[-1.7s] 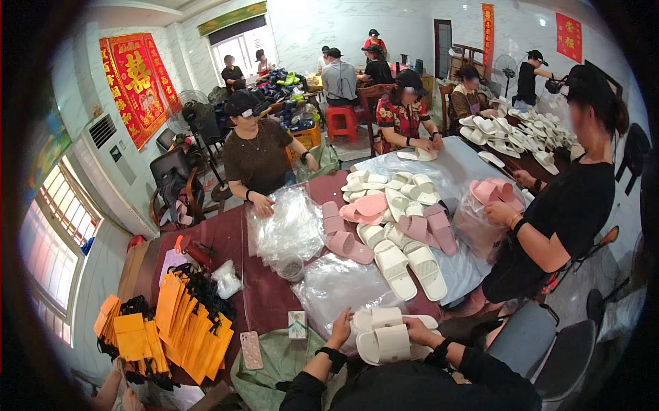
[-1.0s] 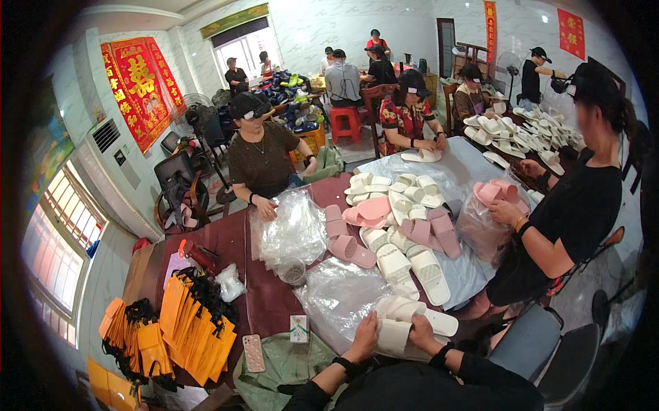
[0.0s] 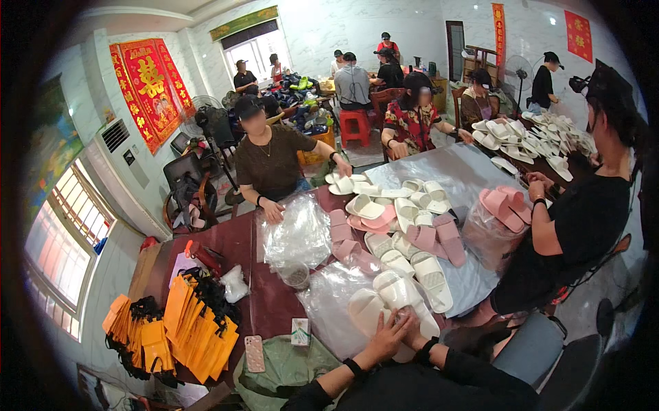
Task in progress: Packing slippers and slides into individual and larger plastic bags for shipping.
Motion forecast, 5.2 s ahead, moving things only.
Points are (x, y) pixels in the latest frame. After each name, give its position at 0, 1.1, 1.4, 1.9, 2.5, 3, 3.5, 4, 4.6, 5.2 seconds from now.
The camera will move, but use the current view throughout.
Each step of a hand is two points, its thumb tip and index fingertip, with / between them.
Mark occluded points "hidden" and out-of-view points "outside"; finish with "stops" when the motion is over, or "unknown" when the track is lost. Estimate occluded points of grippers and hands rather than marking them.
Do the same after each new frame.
pair of white slides: (391, 311) (368, 316) (359, 324) (374, 310) (378, 319) (345, 316) (277, 388) (295, 385) (303, 401) hidden
clear plastic bag: (371, 303) (375, 319) (366, 322) (386, 315) (386, 323) (356, 327) (293, 383) (300, 385) (307, 400) hidden
green woven sack: (282, 372) (282, 372) (282, 372) (282, 372) (282, 372) (282, 372) (294, 391) (298, 381) (289, 386) (295, 388)
left hand: (399, 337)/(411, 318) (363, 341)/(359, 331) (351, 331)/(356, 328) (376, 329)/(372, 322) (383, 328)/(380, 322) (316, 369)/(309, 364) (347, 405)/(342, 397) outside/(346, 408) outside outside
right hand: (394, 320)/(397, 314) (373, 320)/(378, 319) (369, 329)/(368, 318) (383, 332)/(381, 311) (405, 335)/(395, 305) (395, 302)/(387, 294) (315, 372)/(306, 367) (304, 378)/(303, 374) (319, 404)/(307, 386) (354, 391)/(353, 390)

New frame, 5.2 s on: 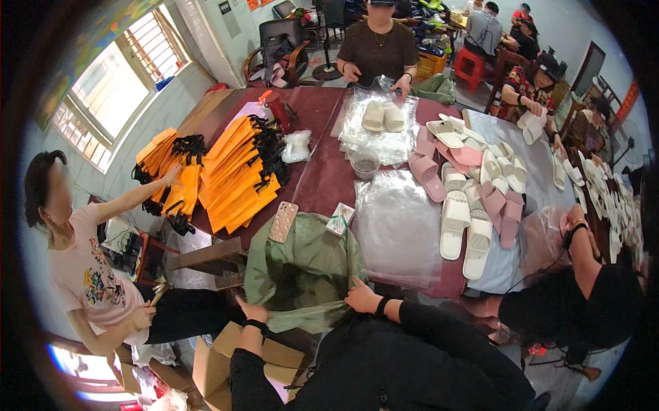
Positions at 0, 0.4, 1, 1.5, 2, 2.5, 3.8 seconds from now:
clear plastic bag: (397, 226) (397, 226) (416, 225) (408, 223) (403, 217) stops
green woven sack: (304, 272) (299, 278) (315, 253) stops
left hand: (263, 318)/(255, 314) (256, 328)/(245, 330) (396, 262)/(400, 245) (381, 264)/(388, 250) (391, 267)/(406, 259) (393, 274)/(405, 260) (381, 274)/(384, 253)
right hand: (352, 303)/(351, 302) (363, 304)/(350, 296) (420, 282)/(416, 265) (427, 265)/(435, 247) (446, 259)/(447, 254) (447, 245)/(446, 245) (451, 258)/(452, 252)

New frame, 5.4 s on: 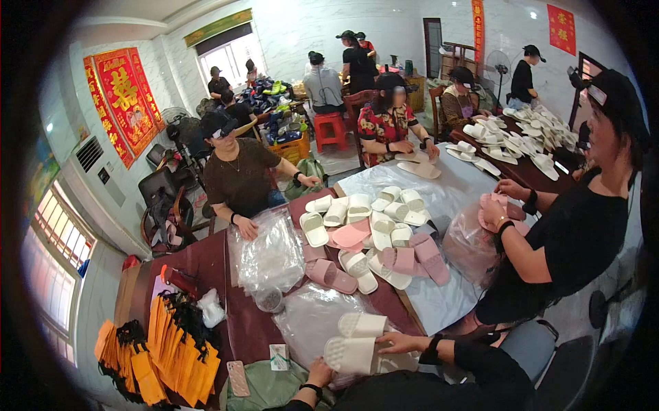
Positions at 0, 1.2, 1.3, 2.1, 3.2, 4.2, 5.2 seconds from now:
pair of white textured slides: (362, 344) (371, 369) (371, 368) (397, 353) (410, 342) (425, 357) (407, 342)
clear plastic bag: (321, 324) (331, 329) (329, 328) (341, 328) (335, 330) (347, 331) (346, 327)
left hand: (335, 369)/(334, 359) (353, 351)/(353, 342) (353, 348)/(353, 340) (368, 322)/(373, 311) (370, 335)/(365, 324) (381, 330)/(381, 322) (387, 324)/(391, 309)
right hand: (379, 353)/(372, 342) (386, 369)/(378, 366) (385, 368)/(378, 365) (405, 353)/(401, 351) (411, 344)/(406, 341) (436, 351)/(433, 349) (400, 356)/(397, 350)

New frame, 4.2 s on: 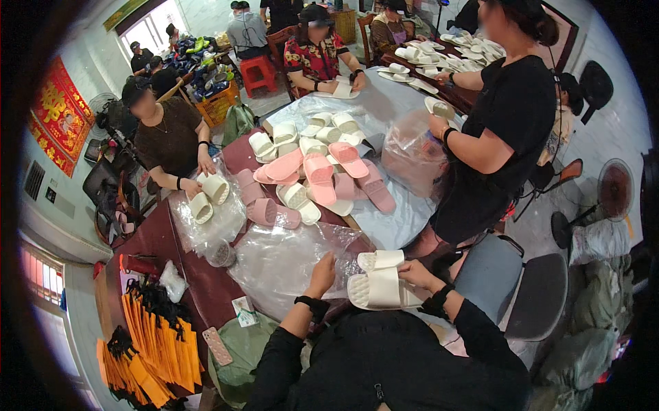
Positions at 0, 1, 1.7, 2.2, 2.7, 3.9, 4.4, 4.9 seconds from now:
pair of white textured slides: (385, 282) (361, 268) (359, 252) (341, 241) (333, 235) (320, 240) (250, 327) (248, 384)
clear plastic bag: (297, 267) (292, 263) (305, 260) (322, 243) (322, 220) (310, 250) (257, 321) (250, 381)
left hand: (334, 261)/(332, 252) (338, 253)/(337, 236) (357, 271)/(371, 253) (347, 279)/(322, 253) (322, 280)/(311, 263) (271, 262)/(281, 265) (202, 349)/(214, 349) (209, 396)/(219, 395)
right hand: (396, 275)/(392, 273) (359, 285)/(355, 279) (355, 276)/(351, 267) (340, 265)/(345, 253) (331, 259)/(337, 245) (357, 230)/(350, 225) (300, 276)/(292, 274) (275, 349)/(273, 347)

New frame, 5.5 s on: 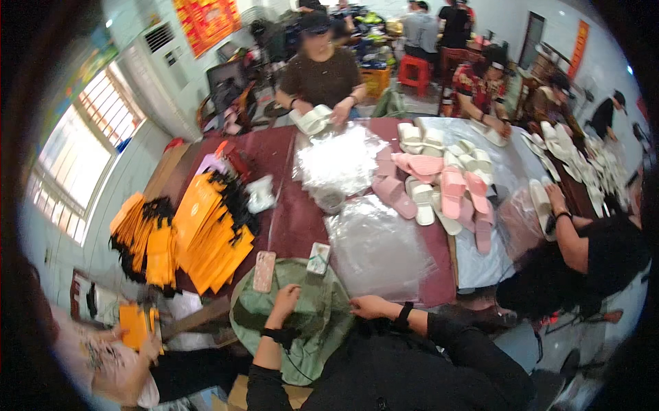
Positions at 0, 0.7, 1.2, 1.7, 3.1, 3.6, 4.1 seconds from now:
pair of pink slides: (463, 192) (463, 192) (459, 200) (466, 204) (416, 296) (414, 322) (417, 299)
left hand: (299, 288)/(301, 286) (370, 295)/(373, 287) (370, 302)/(374, 295) (373, 301)/(376, 294) (360, 299)/(372, 292) (371, 290)/(381, 280) (390, 286)/(394, 279)
right hand: (352, 312)/(351, 303) (434, 232)/(442, 220) (454, 202)/(456, 201) (451, 196)/(450, 195) (422, 304)/(418, 294) (420, 323)/(413, 318) (412, 303)/(414, 300)

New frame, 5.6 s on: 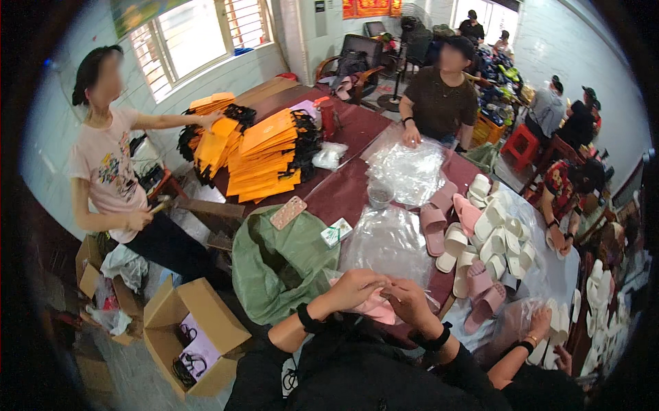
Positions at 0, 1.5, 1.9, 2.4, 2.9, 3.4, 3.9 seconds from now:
pair of pink slides: (371, 302) (277, 261) (263, 264) (252, 259) (271, 267) (273, 270) (262, 265)
clear plastic bag: (374, 300) (277, 259) (263, 264) (250, 258) (269, 265) (270, 267) (261, 261)
green woven sack: (283, 262) (288, 258) (296, 264) (299, 269) (294, 267) (289, 266) (282, 263)
left hand: (379, 285)/(385, 279) (243, 277)/(239, 263) (259, 280)/(253, 272) (272, 309)/(268, 301) unknown
right hand: (388, 297)/(384, 294) (288, 265)/(283, 258) (278, 261)/(274, 255) (267, 266)/(261, 261) (284, 268)/(278, 263) (281, 265)/(277, 260) (265, 257)/(261, 251)

